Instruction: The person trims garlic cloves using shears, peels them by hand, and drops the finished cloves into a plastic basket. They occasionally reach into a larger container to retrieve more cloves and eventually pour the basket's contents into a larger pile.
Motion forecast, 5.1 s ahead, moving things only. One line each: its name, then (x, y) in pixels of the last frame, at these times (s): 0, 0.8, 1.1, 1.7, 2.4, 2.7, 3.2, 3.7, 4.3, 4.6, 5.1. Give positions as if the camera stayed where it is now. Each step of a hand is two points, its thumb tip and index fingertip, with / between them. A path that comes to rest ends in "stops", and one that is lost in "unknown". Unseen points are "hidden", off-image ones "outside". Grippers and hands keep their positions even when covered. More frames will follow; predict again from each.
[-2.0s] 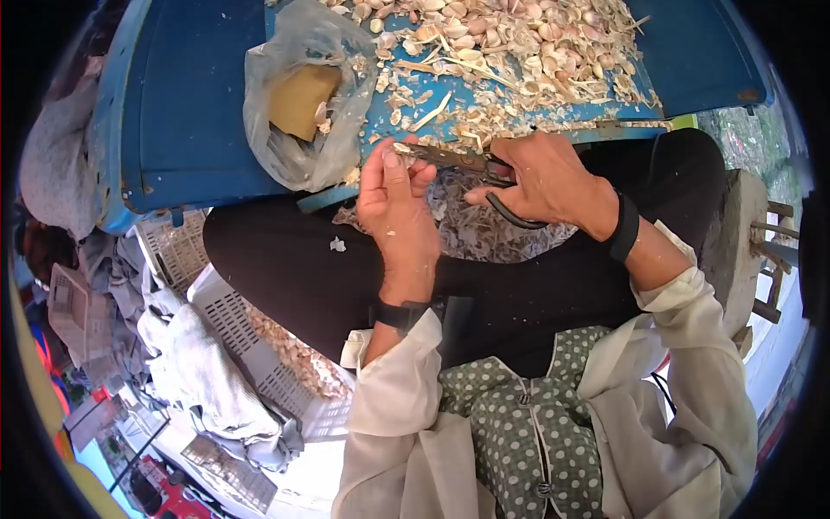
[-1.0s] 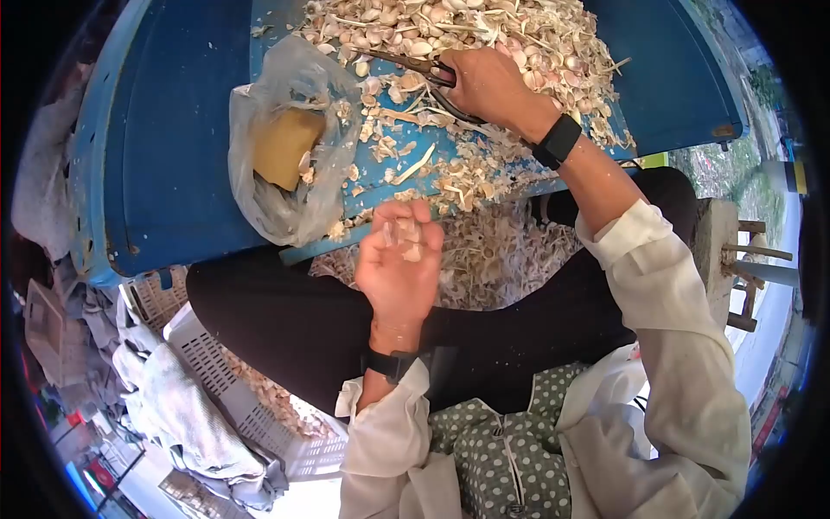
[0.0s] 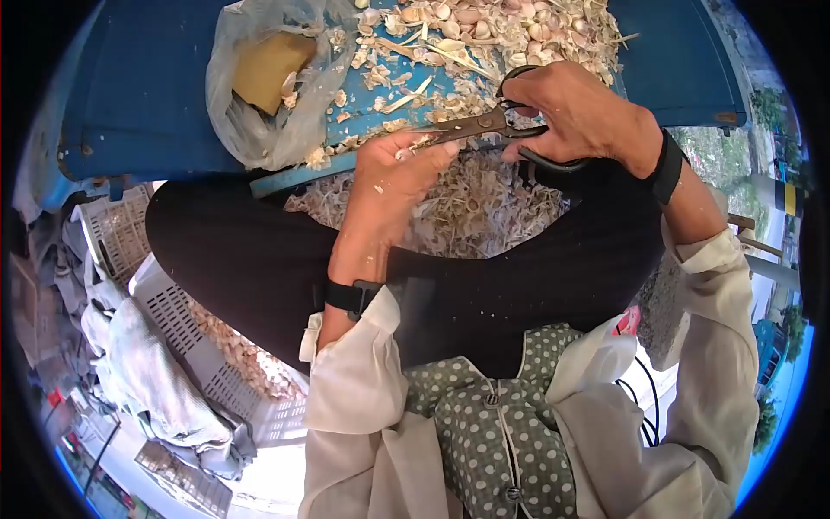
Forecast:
black-handled metal shears: (489, 122) (410, 38) outside (550, 49) (642, 185) (628, 172) (763, 165) (554, 48) (528, 124) (577, 29) (523, 29)
left hand: (451, 148)/(448, 135) (415, 114)/(427, 113) (427, 90)/(439, 102) unknown
right hand: (515, 152)/(533, 108) (450, 40)/(447, 30) (445, 17)/(466, 15) unknown

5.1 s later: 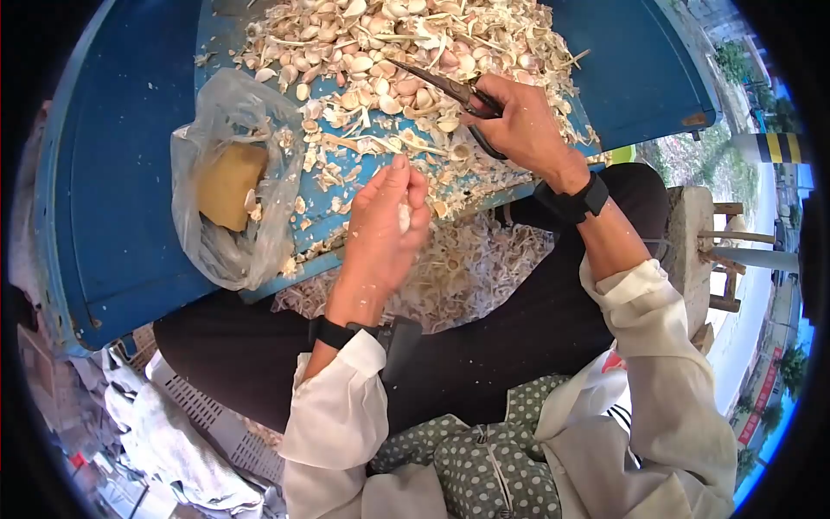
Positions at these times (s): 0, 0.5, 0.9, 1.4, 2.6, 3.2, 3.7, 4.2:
black-handled metal shears: (460, 92) (402, 157) (413, 136) (398, 148) (397, 131) (363, 195) (438, 174) (448, 168)
whitish garlic clove: (403, 217) hidden hidden hidden (348, 221) (357, 230) (365, 238) hidden
cream-colored garlic clove: hidden (409, 176) (403, 176) (398, 179) (367, 173) (361, 225) (364, 190) (386, 194)
left hand: (397, 159)/(411, 187) (417, 166)/(430, 173) (396, 173)/(416, 168) (392, 181)/(403, 173) (363, 177)/(371, 166) (344, 181)/(364, 180) (345, 177)/(370, 175) (386, 185)/(400, 183)
right hand: (469, 119)/(484, 109) (435, 167)/(438, 140) (425, 175)/(434, 155) (416, 178)/(425, 162) (379, 177)/(405, 171) (375, 217)/(390, 190) (448, 224)/(483, 176) (462, 212)/(495, 170)

